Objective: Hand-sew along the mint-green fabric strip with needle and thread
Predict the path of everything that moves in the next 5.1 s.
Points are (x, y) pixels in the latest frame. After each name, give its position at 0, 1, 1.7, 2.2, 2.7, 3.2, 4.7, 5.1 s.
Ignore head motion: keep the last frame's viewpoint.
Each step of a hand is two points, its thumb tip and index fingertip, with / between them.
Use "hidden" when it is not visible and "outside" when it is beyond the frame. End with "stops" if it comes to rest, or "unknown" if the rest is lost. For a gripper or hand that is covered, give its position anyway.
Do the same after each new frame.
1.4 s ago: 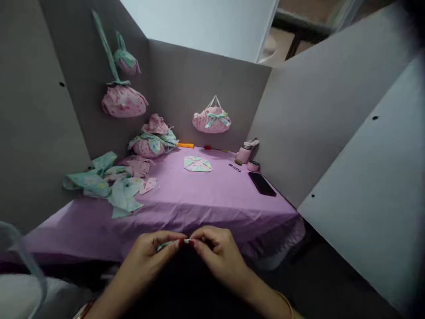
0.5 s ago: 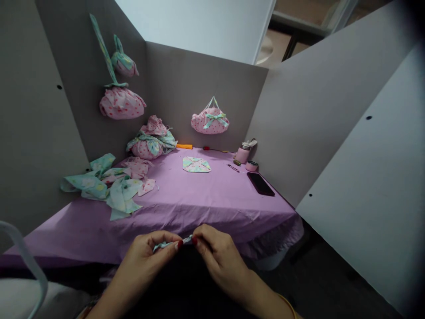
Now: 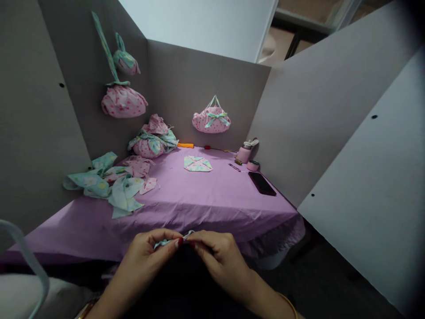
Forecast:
mint-green fabric strip: (184, 238) (183, 240) (183, 240) (184, 237) (185, 235) (189, 239) (186, 225) (187, 239)
sewing needle with thread: hidden hidden (188, 240) (188, 237) (191, 230) (196, 225) hidden hidden
left hand: (181, 239)/(186, 236) (180, 241)/(186, 238) (178, 242)/(183, 243) (177, 243)/(183, 243) (177, 241)/(186, 239) (181, 243)/(189, 243) (171, 227)/(175, 229) (182, 239)/(190, 239)
right hand: (194, 244)/(179, 239) (194, 246)/(177, 241) (194, 245)/(181, 239) (189, 244)/(181, 229) (191, 227)/(183, 224) (196, 221)/(195, 228) unknown

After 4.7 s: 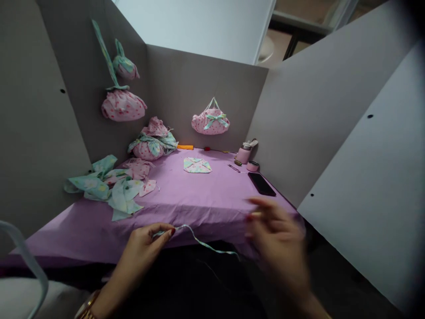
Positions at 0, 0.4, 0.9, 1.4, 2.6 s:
mint-green fabric strip: (185, 227) (186, 240) (185, 239) stops
left hand: (171, 229)/(175, 231) (181, 241)/(189, 240) (180, 239)/(185, 240) (179, 240)/(185, 237) (179, 244)/(187, 243)

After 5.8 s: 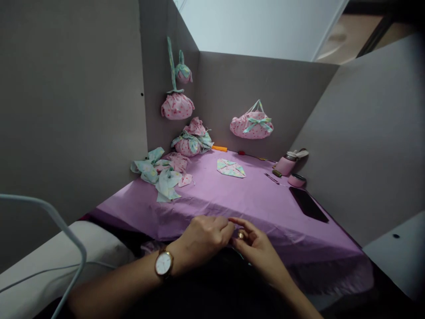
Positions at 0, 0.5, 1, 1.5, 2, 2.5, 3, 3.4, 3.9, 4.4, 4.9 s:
mint-green fabric strip: (235, 235) (236, 236) (230, 239) (237, 245) (236, 244) (241, 247) (240, 245) (238, 243) (238, 245) (237, 244) (235, 245)
left hand: (228, 231)/(231, 231) (230, 232)/(238, 238) (230, 241)/(235, 238) (234, 248)/(225, 259) (228, 236)/(234, 235) (236, 245)/(238, 261) (233, 247)/(240, 252) (230, 243)/(238, 244) (227, 248)/(237, 252) (230, 249)/(236, 252) (230, 248)/(238, 246)
right hand: (230, 237)/(228, 223) (238, 241)/(234, 230) (251, 244)/(244, 245) (257, 248)/(250, 248) (257, 249)/(250, 248) (259, 250)/(250, 249) (258, 250)/(249, 249) (255, 250)/(248, 250) (253, 246)/(245, 247) (248, 247)/(242, 249) (243, 248)/(238, 251)

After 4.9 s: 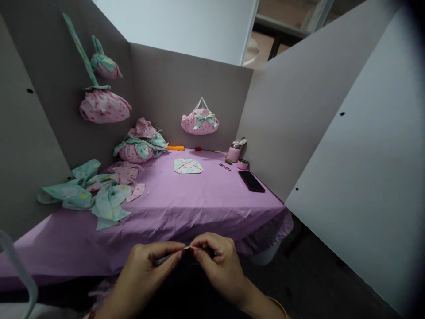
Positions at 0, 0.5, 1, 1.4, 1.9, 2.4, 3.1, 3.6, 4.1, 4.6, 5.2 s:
left hand: (182, 253)/(191, 247) (179, 248)/(187, 244) (177, 247)/(185, 246) (179, 250)/(187, 252) (178, 245)/(185, 251) (171, 246)/(185, 247) (181, 250)/(184, 255) (180, 249)/(186, 248) (179, 248)/(186, 248) (177, 251)/(187, 248) (176, 254)/(180, 258)
right hand: (194, 248)/(189, 253) (190, 253)/(188, 247) (202, 235)/(200, 240) (189, 247)/(186, 256) (194, 244)/(189, 254) (194, 244)/(188, 249) (200, 239)/(195, 242) (190, 251)/(177, 251) (190, 251)/(175, 250) (190, 252)/(178, 250) (186, 251)/(178, 244)

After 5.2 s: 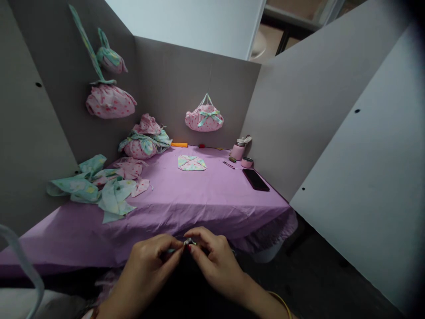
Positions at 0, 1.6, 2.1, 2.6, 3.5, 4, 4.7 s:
mint-green fabric strip: (187, 242) (187, 241) (174, 236) (181, 232) (183, 242) (183, 243) (178, 236)
sewing needle with thread: (190, 243) (312, 194) (285, 211) (251, 232) hidden hidden (182, 232)
left hand: (181, 249)/(185, 253) (178, 241)/(183, 245) (163, 234)/(167, 235) (171, 234)/(175, 236) (179, 245)/(187, 244) (178, 247)/(186, 246) (180, 251)/(187, 256)
right hand: (191, 246)/(183, 240) (338, 175)/(346, 180) unknown

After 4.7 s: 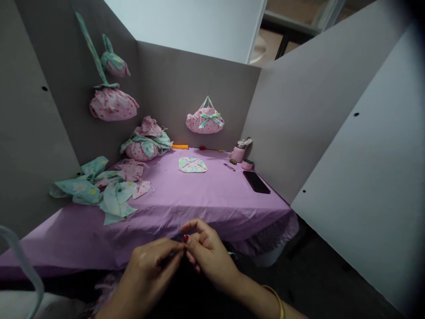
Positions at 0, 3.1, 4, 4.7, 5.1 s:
mint-green fabric strip: (179, 238) (186, 242) (187, 246) (184, 249) (185, 249)
left hand: (182, 254)/(189, 259) (176, 244)/(181, 248) (181, 251)/(185, 255) (183, 250)/(189, 250) (180, 252)/(189, 251)

